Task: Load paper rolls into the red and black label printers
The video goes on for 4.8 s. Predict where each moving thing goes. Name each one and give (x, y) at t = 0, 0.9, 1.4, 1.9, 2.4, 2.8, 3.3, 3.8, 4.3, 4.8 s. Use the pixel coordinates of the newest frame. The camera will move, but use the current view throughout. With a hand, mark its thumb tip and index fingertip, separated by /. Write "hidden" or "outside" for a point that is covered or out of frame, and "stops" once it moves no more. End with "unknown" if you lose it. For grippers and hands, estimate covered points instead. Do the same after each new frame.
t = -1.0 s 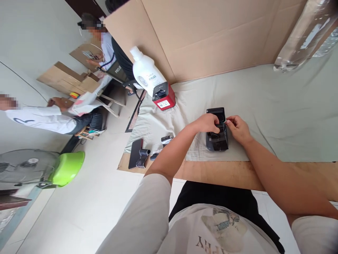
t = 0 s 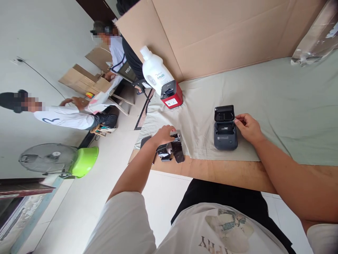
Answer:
black label printer: (226, 133) (225, 134) (227, 133) (229, 134) (228, 134) (226, 135) (223, 131) (304, 74) (314, 78) (314, 78)
black paper roll: (175, 137) (230, 128) (228, 128) hidden hidden hidden hidden hidden hidden hidden
left hand: (172, 139)/(175, 132) (226, 131)/(231, 122) (227, 119)/(226, 116) (217, 136)/(218, 126) (217, 137)/(221, 130) (211, 135)/(214, 128) (197, 127)/(202, 127) (209, 129)/(209, 129) (212, 132)/(214, 131) (186, 102)/(178, 97)
right hand: (234, 120)/(235, 118) (234, 121)/(233, 119) (235, 119)/(234, 118) (236, 118)/(235, 117) (226, 129)/(227, 117) (227, 128)/(228, 119) (214, 144)/(218, 125) (287, 86)/(301, 70) (274, 105)/(284, 91) (226, 132)/(224, 133)

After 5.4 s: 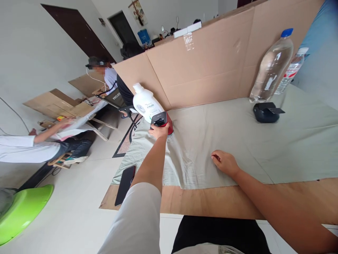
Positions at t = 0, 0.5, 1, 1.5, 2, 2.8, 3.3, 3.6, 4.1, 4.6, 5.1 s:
red label printer: (162, 123) (181, 143) (209, 154) (209, 153) (208, 153) (211, 156) (210, 156) (210, 155) (210, 155) (209, 154) (209, 152)
black paper roll: (150, 171) (150, 171) (150, 171) (150, 171) (150, 171) (150, 171) (150, 171) (150, 171) (156, 166) (211, 151) (209, 150)
black paper roll: hidden hidden hidden hidden (208, 153) (204, 147) (147, 159) stops
left hand: (168, 125)/(154, 126) (186, 151)/(170, 144) (209, 173)/(197, 162) (197, 161)/(191, 145) (198, 155)/(196, 144) (207, 152)/(204, 144) (153, 161)/(151, 156) (149, 163)/(150, 154) (159, 170)/(161, 163) (213, 155)/(215, 149) (212, 151)/(212, 149)
right hand: (214, 157)/(211, 158) (203, 151)/(203, 143) (225, 157)/(221, 141) (210, 170)/(215, 166) (212, 173)/(215, 161) (219, 171)/(220, 153) (219, 170)/(219, 153) (219, 169)/(219, 153) (219, 168)/(219, 153) (214, 170)/(223, 153) (212, 169)/(212, 163)

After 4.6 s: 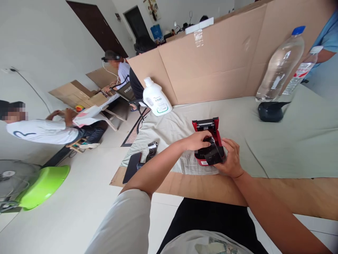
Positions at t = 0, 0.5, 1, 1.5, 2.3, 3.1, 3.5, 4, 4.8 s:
black label printer: (270, 111) (270, 111) (270, 111) (270, 111) (270, 111) (270, 111) (270, 111) (270, 111) (223, 131)
red label printer: (208, 145) (208, 143) (208, 145) (208, 145) (206, 144) (164, 115) stops
left hand: (211, 146)/(214, 141) (212, 143)/(212, 142) (202, 132)/(201, 121) (199, 153)/(201, 143) (201, 156)/(193, 140) (151, 115)/(155, 116) (195, 131)/(195, 129) (203, 143)/(205, 144) (207, 144)/(206, 140)
right hand: (211, 159)/(220, 143) (210, 158)/(210, 152) (211, 159)/(208, 161) (206, 160)/(216, 142) (222, 149)/(216, 140) (207, 160)/(205, 152) (204, 165)/(202, 155) (244, 116)/(249, 107) (225, 134)/(228, 128)

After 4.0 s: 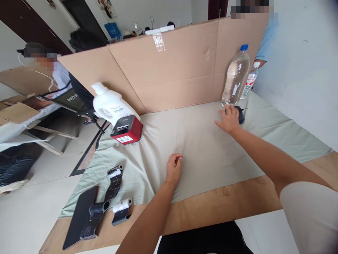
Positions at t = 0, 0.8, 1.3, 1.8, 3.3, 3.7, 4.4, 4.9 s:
black label printer: (239, 115) (198, 141) (174, 160) (183, 160) (187, 166) stops
left hand: (180, 157)/(182, 157) (184, 159)/(183, 154) (174, 157)/(167, 145) (173, 155)/(176, 146) (180, 159)/(180, 155) (178, 157)/(179, 157) (187, 165)/(188, 159) (185, 165)/(189, 158)
right hand: (215, 122)/(218, 113) (200, 144)/(203, 136) (186, 153)/(188, 146) (184, 158)/(190, 141) (191, 147)/(193, 150) (191, 147)/(191, 148) stops

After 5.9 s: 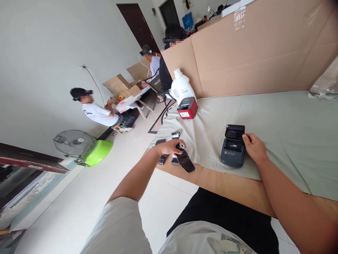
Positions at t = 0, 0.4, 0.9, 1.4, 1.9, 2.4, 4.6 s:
black label printer: (233, 149) (233, 148) (233, 149) (232, 148) (232, 149) (233, 149) (329, 110)
black paper roll: (180, 148) (179, 134) (184, 136) stops
black paper roll: (175, 135) (176, 134) (176, 134) (199, 147) (235, 142) (235, 146) hidden
left hand: (183, 156)/(185, 149) (179, 139)/(183, 134) (176, 136)/(178, 131) (195, 150)/(203, 144) (232, 146)/(236, 141) (227, 135)/(228, 134) (231, 149)/(228, 150)
right hand: (243, 135)/(242, 136) (244, 134)/(243, 137) (243, 134)/(242, 137) (243, 135)/(241, 137) (242, 135)/(241, 136) (250, 130)/(241, 133) outside

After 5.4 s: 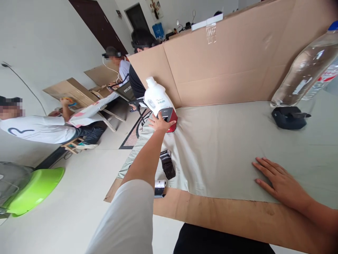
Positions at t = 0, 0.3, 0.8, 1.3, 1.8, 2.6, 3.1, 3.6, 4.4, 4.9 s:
red label printer: (168, 119) (168, 120) (217, 143) (235, 164) stops
black paper roll: hidden hidden hidden hidden hidden (238, 167) (235, 163) (212, 168) hidden hidden
black paper roll: (165, 155) (165, 155) (165, 155) (165, 155) (165, 155) (165, 155) (165, 155) (165, 155) (167, 156) (185, 158)
left hand: (175, 121)/(160, 113) (174, 122)/(158, 116) (216, 139)/(199, 122) (249, 191)/(230, 167) (216, 172)/(219, 153) (220, 160)/(222, 149) (229, 162)/(232, 160) (209, 164)/(212, 158) (165, 161)/(167, 150) (185, 163)/(188, 148)
right hand: (257, 180)/(251, 162) (256, 179)/(251, 163) (245, 159)/(245, 145) unknown

